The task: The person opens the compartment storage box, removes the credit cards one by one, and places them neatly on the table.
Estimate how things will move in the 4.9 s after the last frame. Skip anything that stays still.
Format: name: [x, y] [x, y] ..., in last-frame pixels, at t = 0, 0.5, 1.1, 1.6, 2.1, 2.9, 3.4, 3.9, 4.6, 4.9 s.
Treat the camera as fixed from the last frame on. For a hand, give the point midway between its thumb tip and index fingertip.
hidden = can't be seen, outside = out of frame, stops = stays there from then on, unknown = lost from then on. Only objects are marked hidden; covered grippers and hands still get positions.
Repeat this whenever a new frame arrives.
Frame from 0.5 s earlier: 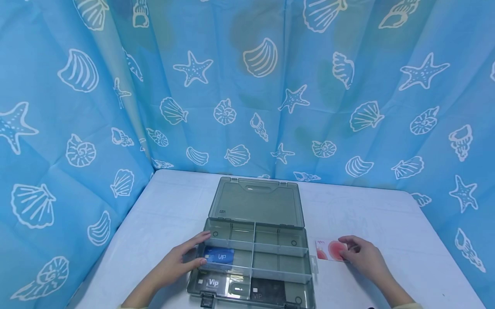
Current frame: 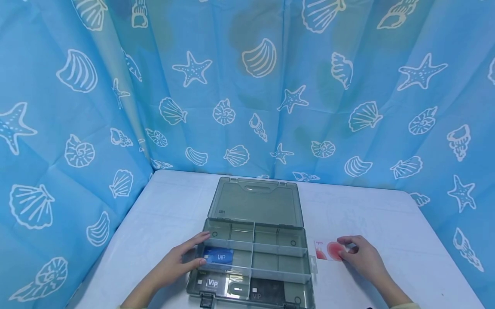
right hand: [339, 242] [340, 243] [340, 242] [338, 241] [329, 244] [314, 251] [306, 262] [299, 271] [290, 280] [288, 280]

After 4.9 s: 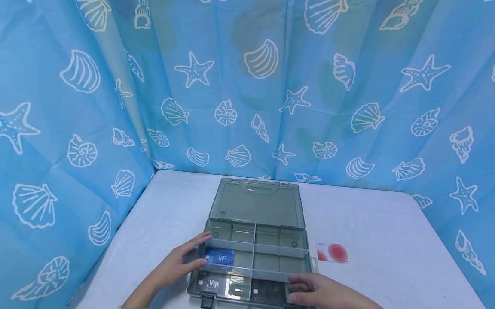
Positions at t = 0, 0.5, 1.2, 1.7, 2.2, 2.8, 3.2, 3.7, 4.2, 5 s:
black VIP card: [268, 293] [268, 293] [268, 291] [267, 289] [264, 287] [264, 287] [265, 287] [267, 288] [274, 287] [287, 285]
right hand: [289, 282] [287, 282] [288, 280] [285, 278] [279, 270] [268, 273] [268, 274] [271, 273] [281, 272] [297, 268]

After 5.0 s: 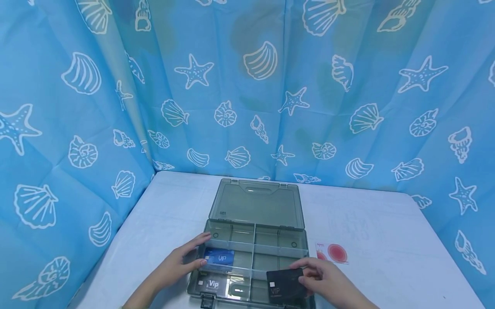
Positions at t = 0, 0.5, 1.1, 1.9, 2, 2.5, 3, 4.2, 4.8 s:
black VIP card: [286, 285] [302, 277] [324, 268] [355, 265] [358, 265] [369, 261] [368, 257] stops
right hand: [296, 268] [311, 261] [329, 253] [360, 250] [362, 249] [375, 248] [373, 244] stops

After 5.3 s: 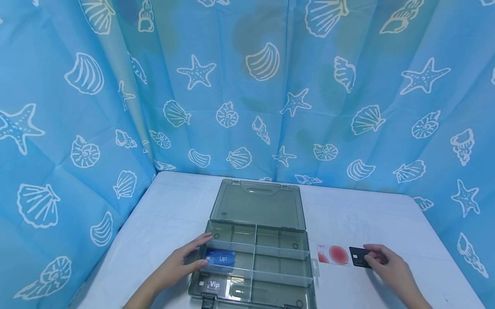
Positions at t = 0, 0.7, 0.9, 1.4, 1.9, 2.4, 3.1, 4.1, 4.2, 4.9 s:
right hand: [364, 246] [342, 249] [334, 250] [314, 253] [299, 254] [286, 252] [265, 252] [245, 250] [244, 250] [234, 251]

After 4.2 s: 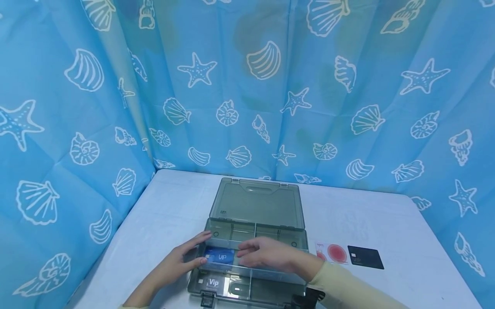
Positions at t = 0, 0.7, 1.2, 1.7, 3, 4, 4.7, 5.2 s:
blue VIP card: [220, 257] [219, 256] [219, 256] [219, 254] [217, 251] [219, 252] [234, 253] [246, 253]
right hand: [243, 248] [233, 250] [234, 249] [234, 244] [221, 243] [226, 243] [244, 243] [257, 242]

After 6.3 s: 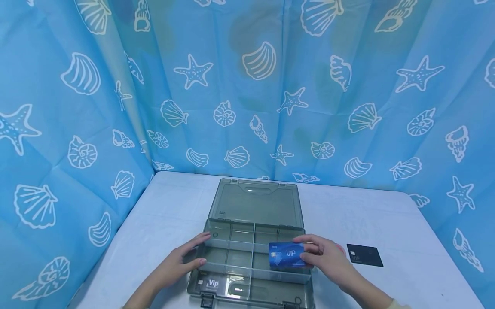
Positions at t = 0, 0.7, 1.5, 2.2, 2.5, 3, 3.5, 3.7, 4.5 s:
blue VIP card: [288, 255] [321, 258] [339, 268] [337, 275] stops
right hand: [298, 243] [331, 246] [346, 256] [340, 264] [341, 265] [343, 265] [342, 261] [341, 260] [322, 259]

